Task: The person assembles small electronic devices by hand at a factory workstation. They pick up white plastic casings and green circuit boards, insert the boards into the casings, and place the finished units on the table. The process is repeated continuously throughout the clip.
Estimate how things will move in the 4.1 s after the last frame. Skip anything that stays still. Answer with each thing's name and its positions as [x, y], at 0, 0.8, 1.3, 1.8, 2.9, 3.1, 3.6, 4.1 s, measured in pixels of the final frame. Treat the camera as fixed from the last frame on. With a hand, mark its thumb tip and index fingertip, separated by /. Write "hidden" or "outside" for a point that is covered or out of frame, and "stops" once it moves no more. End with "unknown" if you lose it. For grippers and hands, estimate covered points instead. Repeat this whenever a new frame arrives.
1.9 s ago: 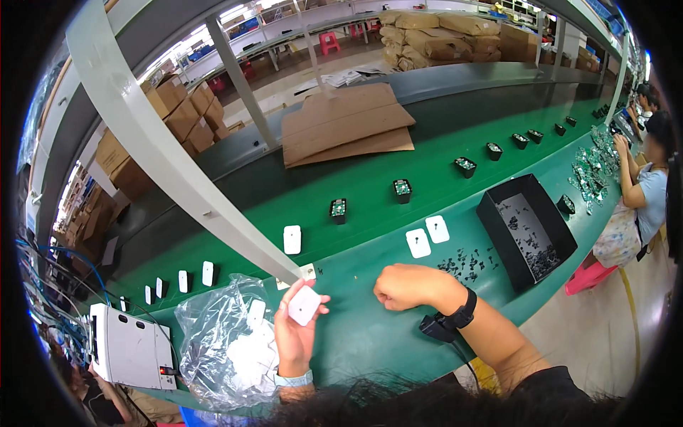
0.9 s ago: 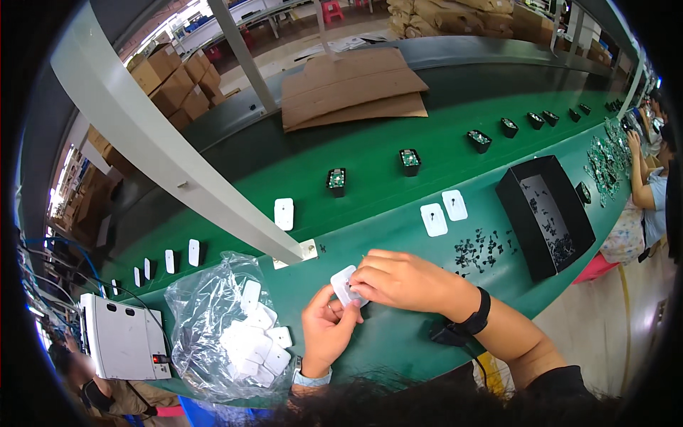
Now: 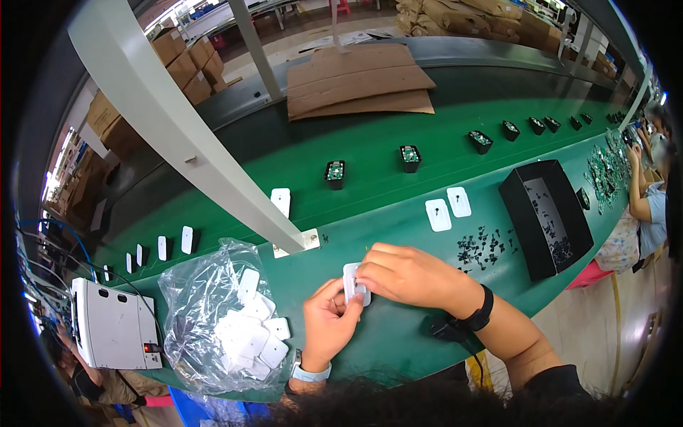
white plastic cover: [355, 284] [336, 274] [319, 263] [331, 264] [351, 277] [356, 281] [352, 273] [328, 191]
black casing with circuit board: [335, 174] [335, 174] [351, 183] [367, 275] [366, 281] [367, 282] [368, 258] [351, 176]
left hand: [361, 294]/[361, 281] [333, 277]/[339, 275] [315, 269]/[324, 265] [306, 269]/[330, 260] [350, 291]/[356, 267] [359, 295]/[360, 271] [362, 288]/[348, 270] [312, 284]/[312, 276]
right hand: [370, 286]/[371, 279] [343, 235]/[344, 214] [346, 189]/[342, 183] [374, 283]/[370, 261] [380, 283]/[371, 259] [379, 285]/[370, 261] [364, 273]/[363, 256] [329, 189]/[330, 174]

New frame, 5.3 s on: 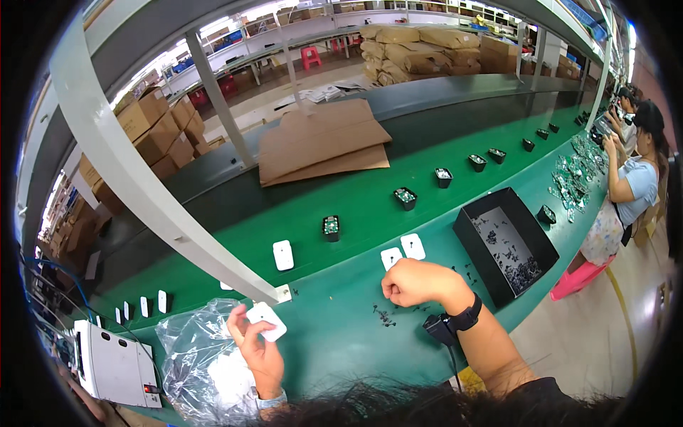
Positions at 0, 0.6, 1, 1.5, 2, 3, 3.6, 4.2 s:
white plastic cover: [266, 321] [315, 329] [325, 330] [334, 333] [333, 332] [320, 329] [281, 315] [299, 316]
black casing with circuit board: [331, 227] [331, 227] [331, 227] [331, 227] [331, 227] [331, 227] [299, 255] [325, 313]
left hand: [268, 328]/[268, 327] [323, 342]/[320, 334] [334, 341]/[317, 310] [343, 346]/[330, 313] [345, 343]/[328, 313] [325, 325]/[323, 316] [284, 316]/[285, 305] [287, 321]/[297, 303]
right hand: [397, 296]/[392, 296] [381, 302]/[375, 301] [366, 318]/[363, 314] [348, 329]/[349, 323] [345, 331]/[345, 324] [324, 325]/[318, 308] [316, 248]/[309, 240] [337, 307]/[329, 290]

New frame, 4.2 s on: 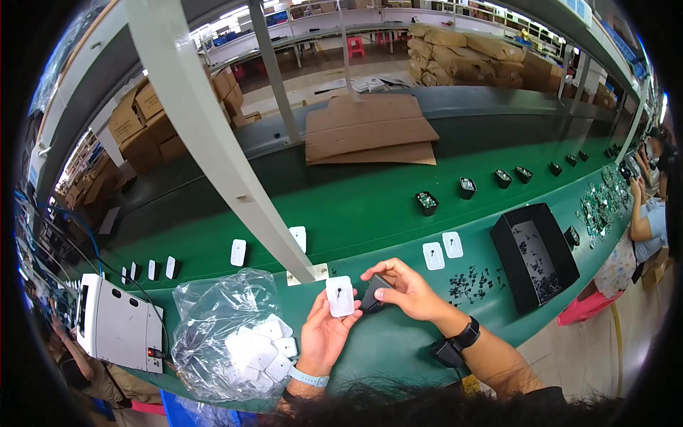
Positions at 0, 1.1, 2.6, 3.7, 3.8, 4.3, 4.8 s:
white plastic cover: [339, 296] [361, 302] [323, 237] stops
black casing with circuit board: [375, 294] [369, 306] [346, 235] hidden hidden hidden hidden
left hand: [323, 300]/[335, 283] [359, 314]/[358, 294] [292, 332]/[277, 315] [330, 311]/[335, 301] [337, 310]/[340, 299] [335, 305]/[337, 297] [338, 304]/[339, 294]
right hand: [378, 291]/[372, 273] [371, 307]/[369, 285] [359, 233]/[356, 225] [417, 302]/[416, 298] [452, 312]/[457, 310] outside unknown

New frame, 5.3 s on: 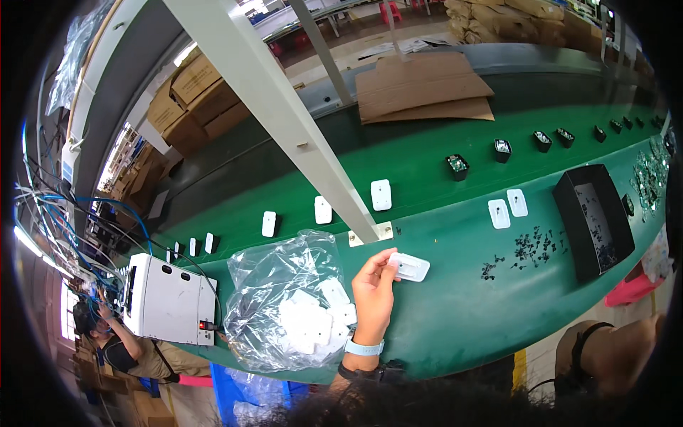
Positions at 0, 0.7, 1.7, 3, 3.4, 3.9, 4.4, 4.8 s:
white plastic cover: [409, 267] [417, 268] [426, 272] [409, 260] [422, 261] [432, 264] stops
black casing with circuit board: [457, 167] [457, 167] [457, 167] [445, 275] [451, 260] [452, 257] [450, 262] [447, 263]
left hand: [394, 262]/[394, 250] [423, 279]/[416, 248] [423, 279]/[428, 275] [389, 263]/[408, 257] [411, 276]/[418, 258] [425, 284]/[425, 264] stops

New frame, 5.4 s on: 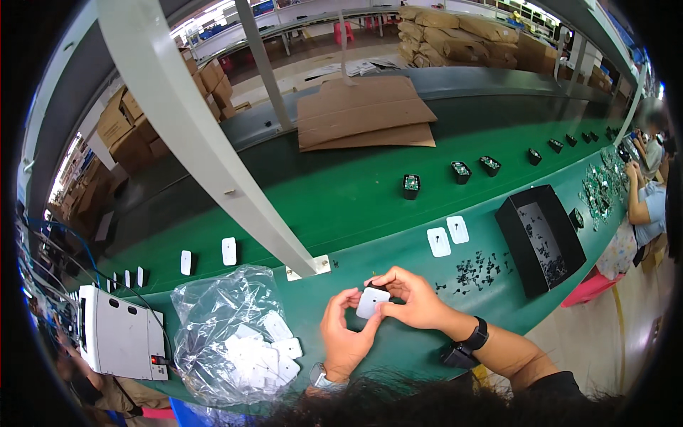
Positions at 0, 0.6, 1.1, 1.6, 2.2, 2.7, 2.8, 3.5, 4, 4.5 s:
white plastic cover: [372, 303] [377, 301] [354, 254] [345, 222] [324, 227] stops
black casing with circuit board: [376, 287] [373, 284] [355, 238] hidden hidden hidden hidden hidden hidden hidden
white plastic cover: hidden hidden hidden hidden hidden [329, 313] [331, 311] [343, 311] [367, 315] [361, 318]
left hand: [376, 311]/[355, 291] [375, 309]/[371, 295] [366, 294]/[354, 282] [332, 299]/[325, 295] [286, 320]/[271, 297] [329, 303]/[331, 294] [332, 302]/[335, 294] [347, 310]/[346, 293] [372, 324]/[368, 304] [368, 325]/[368, 310]
right hand: [377, 306]/[376, 284] [383, 305]/[372, 281] [360, 256]/[352, 237] [351, 224]/[351, 213] [430, 270]/[429, 268] [445, 284]/[445, 283] [447, 284]/[447, 282] [441, 285]/[442, 283] [390, 314]/[392, 308] [383, 321]/[384, 314]

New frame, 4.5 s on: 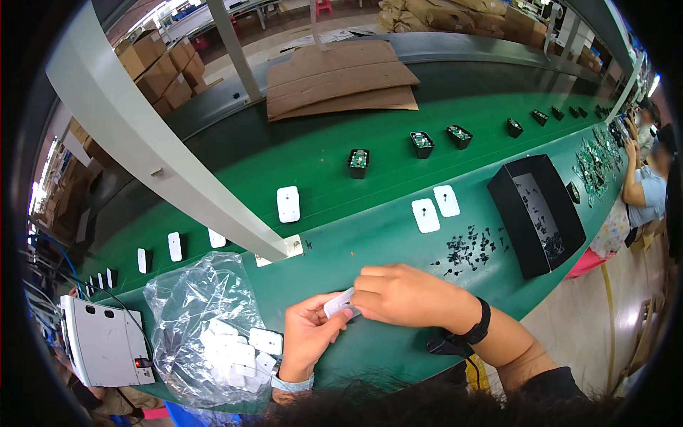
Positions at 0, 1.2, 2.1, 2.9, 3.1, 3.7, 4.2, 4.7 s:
white plastic cover: [341, 305] [312, 279] [317, 280] [333, 289] [327, 279] [324, 190] [308, 194] [308, 194]
black casing with circuit board: [359, 162] [341, 294] [353, 291] [350, 293] [343, 278] [334, 185] hidden hidden
white plastic cover: [266, 342] [266, 342] [266, 342] [266, 342] [266, 342] [266, 342] [296, 331] [337, 315]
left hand: [350, 314]/[349, 296] [311, 280]/[319, 271] [301, 279]/[315, 257] [333, 297]/[333, 273] [336, 293]/[318, 267] [319, 290]/[307, 279] [290, 339]/[265, 313] [311, 296]/[328, 287]
right hand: [366, 310]/[366, 302] [360, 281]/[345, 263] [358, 288]/[346, 263] [351, 291]/[346, 271] [346, 285]/[345, 266] [327, 190]/[328, 179] [381, 230]/[377, 225] [437, 257]/[429, 255]

